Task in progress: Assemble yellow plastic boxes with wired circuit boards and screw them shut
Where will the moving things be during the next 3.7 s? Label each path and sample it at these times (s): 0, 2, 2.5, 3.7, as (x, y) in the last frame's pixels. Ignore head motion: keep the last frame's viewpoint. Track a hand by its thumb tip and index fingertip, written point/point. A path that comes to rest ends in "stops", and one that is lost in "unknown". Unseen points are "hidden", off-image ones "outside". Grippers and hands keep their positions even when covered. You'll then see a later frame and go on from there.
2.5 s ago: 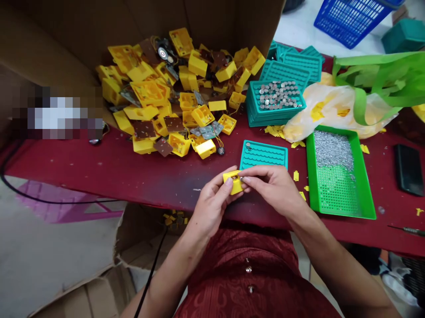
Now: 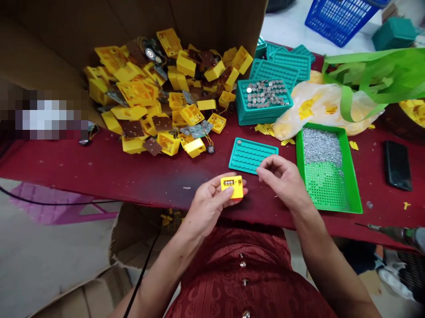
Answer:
yellow plastic box: (232, 186) (234, 194) (244, 194) (248, 190)
small yellow battery cover: hidden (292, 179) (295, 180) (255, 191)
left hand: (238, 187)/(237, 176) (244, 197)/(239, 180) (254, 197)/(248, 182) (253, 186)/(253, 179)

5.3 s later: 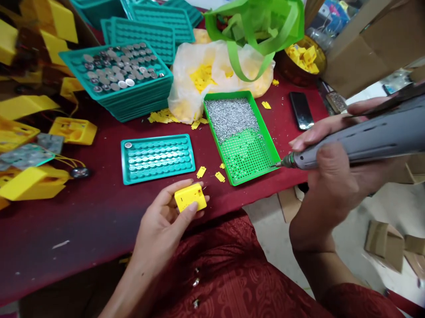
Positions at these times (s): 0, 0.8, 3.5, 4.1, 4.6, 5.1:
yellow plastic box: (191, 198) (193, 194) (218, 210) (104, 296) hidden hidden
small yellow battery cover: (189, 196) (190, 188) (186, 227) hidden hidden hidden
left hand: (201, 201)/(191, 183) (205, 194)/(197, 179) (221, 205)/(227, 194) (108, 299)/(123, 287) outside outside

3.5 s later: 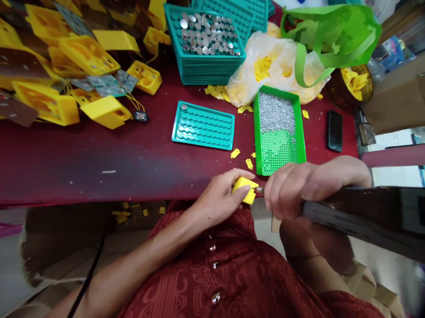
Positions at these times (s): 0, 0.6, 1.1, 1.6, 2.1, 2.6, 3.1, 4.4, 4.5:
yellow plastic box: (246, 189) (118, 231) hidden hidden hidden hidden hidden hidden hidden
yellow plastic box: hidden hidden hidden hidden (60, 116) (125, 192) (111, 181) hidden hidden
yellow plastic box: hidden hidden hidden hidden (124, 92) (179, 185) (191, 184) (146, 86) (149, 85)
small wired circuit board: hidden hidden hidden hidden hidden (140, 167) (166, 159) hidden hidden
left hand: (252, 185)/(255, 178) (122, 235)/(135, 229) outside/(0, 139) outside (5, 137)/(16, 117) (118, 188)/(140, 172) (103, 177)/(127, 162) unknown

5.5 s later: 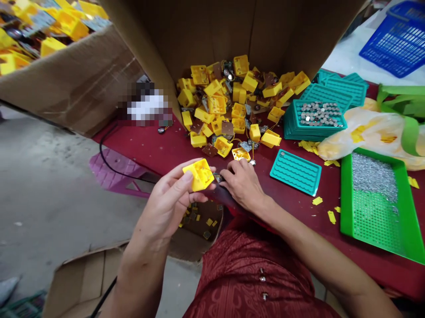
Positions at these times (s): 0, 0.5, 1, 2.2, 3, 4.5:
yellow plastic box: (199, 175) (261, 195) (278, 201) (286, 200) (287, 202) (274, 207)
small wired circuit board: (218, 178) (280, 204) (284, 208) (294, 180) (297, 185) (273, 222)
left hand: (198, 172)/(204, 162) (264, 191)/(263, 183) (288, 199)/(277, 188) (290, 204)/(291, 186) (303, 207)/(290, 192) (282, 212)/(283, 196)
right hand: (221, 183)/(223, 176) (295, 196)/(289, 190) (304, 206)/(299, 204) (293, 206)/(290, 203) (323, 205)/(319, 191) (285, 230)/(277, 228)

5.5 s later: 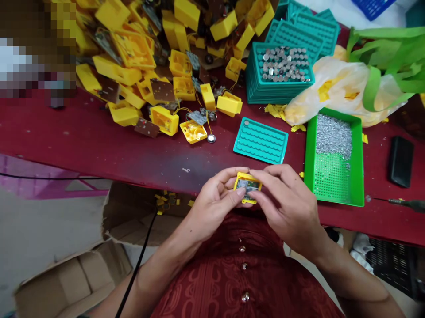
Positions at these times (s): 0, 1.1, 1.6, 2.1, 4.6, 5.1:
yellow plastic box: (248, 188) (280, 186) (289, 187) (292, 188) (307, 212) (289, 198)
grey electric screwdriver: (414, 205) hidden outside outside hidden hidden
small wired circuit board: (248, 187) (280, 186) (289, 187) (292, 189) (310, 216) (289, 198)
left hand: (253, 189)/(252, 174) (291, 186)/(281, 173) (302, 187)/(288, 173) (304, 188)/(292, 175) (321, 212)/(318, 207) (304, 200)/(296, 187)

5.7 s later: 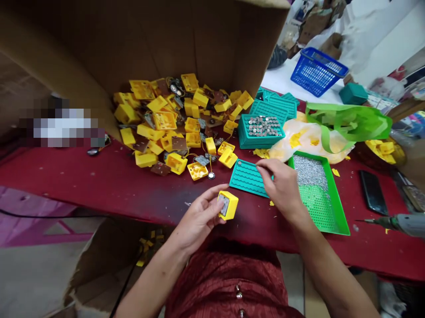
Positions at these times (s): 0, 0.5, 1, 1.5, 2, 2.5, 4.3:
yellow plastic box: (227, 205) (210, 203) (208, 192) (205, 191) (208, 193) (217, 163) (241, 135)
nearly empty teal tray: (251, 178) (253, 177) (252, 171) (285, 90) hidden hidden hidden
left hand: (229, 199)/(229, 188) (213, 195)/(220, 190) (211, 185)/(218, 181) (206, 185)/(214, 180) (208, 185)/(217, 181) (222, 145)/(231, 153) (250, 125)/(248, 127)
right hand: (260, 169)/(254, 169) (251, 160)/(246, 161) (251, 182)/(247, 186) (294, 94)/(287, 96) (266, 137)/(262, 139) (293, 122)/(284, 125) (279, 132)/(292, 138)

